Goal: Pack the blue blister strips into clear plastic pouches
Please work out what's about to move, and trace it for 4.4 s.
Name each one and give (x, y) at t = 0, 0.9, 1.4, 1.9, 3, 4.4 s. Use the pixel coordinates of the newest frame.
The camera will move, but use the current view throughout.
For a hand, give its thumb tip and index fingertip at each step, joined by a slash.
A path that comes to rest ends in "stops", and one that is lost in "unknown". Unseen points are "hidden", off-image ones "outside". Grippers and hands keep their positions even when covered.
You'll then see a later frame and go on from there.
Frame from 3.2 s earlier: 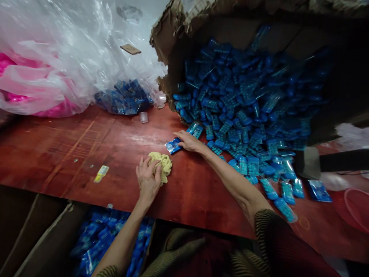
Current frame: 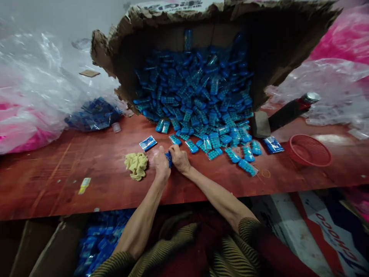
crumpled yellow cloth: (136, 165) (136, 165) (136, 165) (136, 165) (136, 165) (175, 148)
stack of blue plastic sleeves: (168, 158) (173, 155) (173, 157) (172, 147) (172, 147) hidden
thin stack of blue plastic sleeves: hidden hidden hidden hidden (171, 160) (180, 160)
left hand: (159, 145)/(162, 155) (173, 167)/(175, 159) (172, 168)/(171, 161) (174, 158)/(173, 147) (168, 162)/(166, 153) (178, 155)/(177, 148)
right hand: (168, 151)/(167, 152) (179, 161)/(176, 158) (180, 167)/(177, 165) (174, 157)/(173, 146) (175, 159)/(173, 151) (185, 160)/(184, 152)

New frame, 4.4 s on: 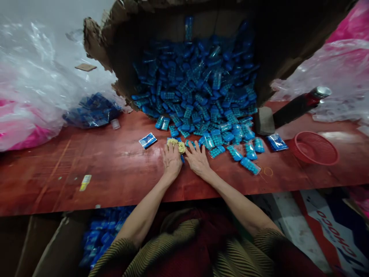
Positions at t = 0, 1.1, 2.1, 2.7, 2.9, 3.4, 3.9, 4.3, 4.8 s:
crumpled yellow cloth: (175, 146) (158, 151) (143, 153) (145, 153) (145, 154) (148, 154) (146, 156) stops
thin stack of blue plastic sleeves: (182, 158) (182, 158) (175, 163) (179, 162) (179, 162) (175, 164) stops
left hand: (178, 153)/(177, 146) (159, 152)/(155, 147) (164, 165)/(162, 158) (149, 158)/(137, 151) (145, 156)/(140, 150) (146, 160)/(144, 153) (172, 177)/(173, 174) (174, 174)/(173, 173) (177, 171)/(177, 173)
right hand: (186, 158)/(184, 150) (187, 157)/(185, 149) (180, 165)/(176, 162) (153, 155)/(150, 143) (151, 157)/(146, 152) (177, 163)/(176, 161) (177, 165)/(176, 164) (177, 175)/(175, 165) (179, 169)/(179, 172)

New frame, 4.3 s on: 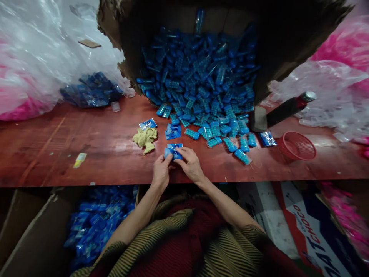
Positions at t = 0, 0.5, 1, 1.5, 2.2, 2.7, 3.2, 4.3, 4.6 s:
blue printed plastic sleeve: (173, 153) (176, 153) (178, 151) (180, 156) (176, 156) (175, 154) (175, 156) (181, 159) (182, 161)
blue-capped clear plastic pack: (191, 134) (191, 134) (191, 134) (191, 134) (190, 135) (191, 152) (189, 158) (184, 160) (184, 163)
left hand: (174, 153)/(172, 155) (176, 152)/(175, 155) (179, 151)/(177, 153) (181, 152)/(179, 155) (173, 154)/(174, 161) (172, 153)/(173, 159) (171, 153)/(172, 158) (179, 155)/(180, 157) (182, 158)/(183, 159)
right hand: (176, 157)/(174, 148) (178, 151)/(177, 155) (178, 151)/(179, 153) (184, 148)/(183, 158) (190, 137)/(188, 135) (189, 156)/(187, 148) (188, 162)/(184, 155) (184, 167)/(184, 147) (182, 173)/(182, 145)

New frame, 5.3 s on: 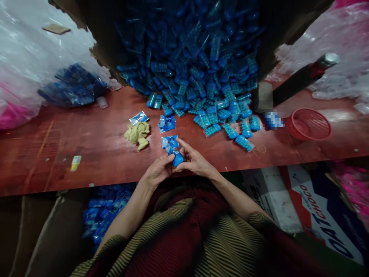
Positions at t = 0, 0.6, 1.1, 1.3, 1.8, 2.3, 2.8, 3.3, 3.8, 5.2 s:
thin stack of blue plastic sleeves: (170, 142) (170, 142) (170, 142) (170, 142) (169, 142) (169, 142) (169, 140) (167, 132) stops
blue printed plastic sleeve: (176, 157) (175, 154) (121, 161) (88, 189) hidden hidden hidden hidden hidden hidden
blue-capped clear plastic pack: (177, 158) (177, 155) (123, 162) (87, 189) hidden hidden hidden hidden hidden hidden
blue printed plastic sleeve: hidden hidden hidden hidden hidden hidden hidden (167, 140) (169, 143) (172, 147)
blue-capped clear plastic pack: hidden hidden hidden hidden hidden hidden (199, 122) (199, 122) (199, 122) (190, 127)
left hand: (177, 155)/(179, 156) (178, 153)/(181, 154) (116, 158)/(129, 160) (75, 196)/(94, 182) (161, 146)/(161, 146) (160, 141)/(160, 142) (160, 141)/(159, 139) (169, 142)/(159, 130) (170, 143)/(168, 146) (169, 145)/(172, 149)
right hand: (175, 169)/(174, 138) (178, 164)/(176, 144) (180, 157)/(176, 152) (177, 147)/(174, 142) (172, 143)/(172, 138) (171, 143)/(171, 138) (172, 137)/(174, 138) (172, 136)/(173, 138) (171, 141)/(171, 144) (194, 123)/(192, 113)

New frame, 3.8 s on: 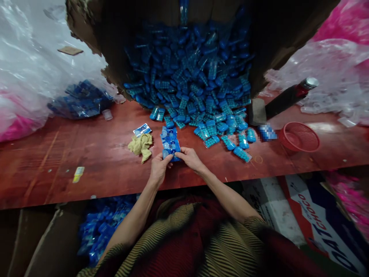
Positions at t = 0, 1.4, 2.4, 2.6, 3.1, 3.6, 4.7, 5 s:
blue printed plastic sleeve: (172, 155) (175, 158) (179, 155) (180, 156) (178, 156) stops
blue-capped clear plastic pack: (205, 130) (202, 133) (188, 155) (186, 155) (181, 158) stops
blue-capped clear plastic pack: (200, 134) (191, 139) stops
left hand: (174, 155)/(171, 157) (172, 156)/(174, 160) (176, 151)/(176, 154) (176, 152)/(177, 152) (178, 154)/(179, 152) (181, 160)/(182, 158) (184, 155)/(184, 155) (183, 156)/(183, 156)
right hand: (174, 152)/(174, 155) (195, 135)/(194, 126) (188, 159)/(189, 147) (185, 161)/(188, 149) (185, 163)/(185, 150) (188, 168)/(181, 150) (187, 165)/(184, 152) (188, 163)/(183, 153)

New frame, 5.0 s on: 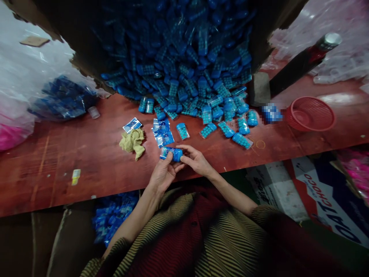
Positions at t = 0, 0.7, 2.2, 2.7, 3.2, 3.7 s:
blue printed plastic sleeve: (170, 154) (171, 157) (172, 156) (171, 158) (170, 159) (168, 161)
blue-capped clear plastic pack: (172, 155) (172, 158) (173, 156) (172, 158) (170, 159) (169, 161)
left hand: (174, 151)/(175, 150) (174, 156)/(177, 152) (173, 154)/(177, 154) (171, 155)/(174, 152) (171, 159)/(170, 158) (173, 160)/(172, 158)
right hand: (180, 159)/(174, 148) (179, 169)/(175, 145) (179, 162)/(175, 151) (177, 164)/(178, 153) (175, 168)/(176, 153) (175, 169)/(174, 154)

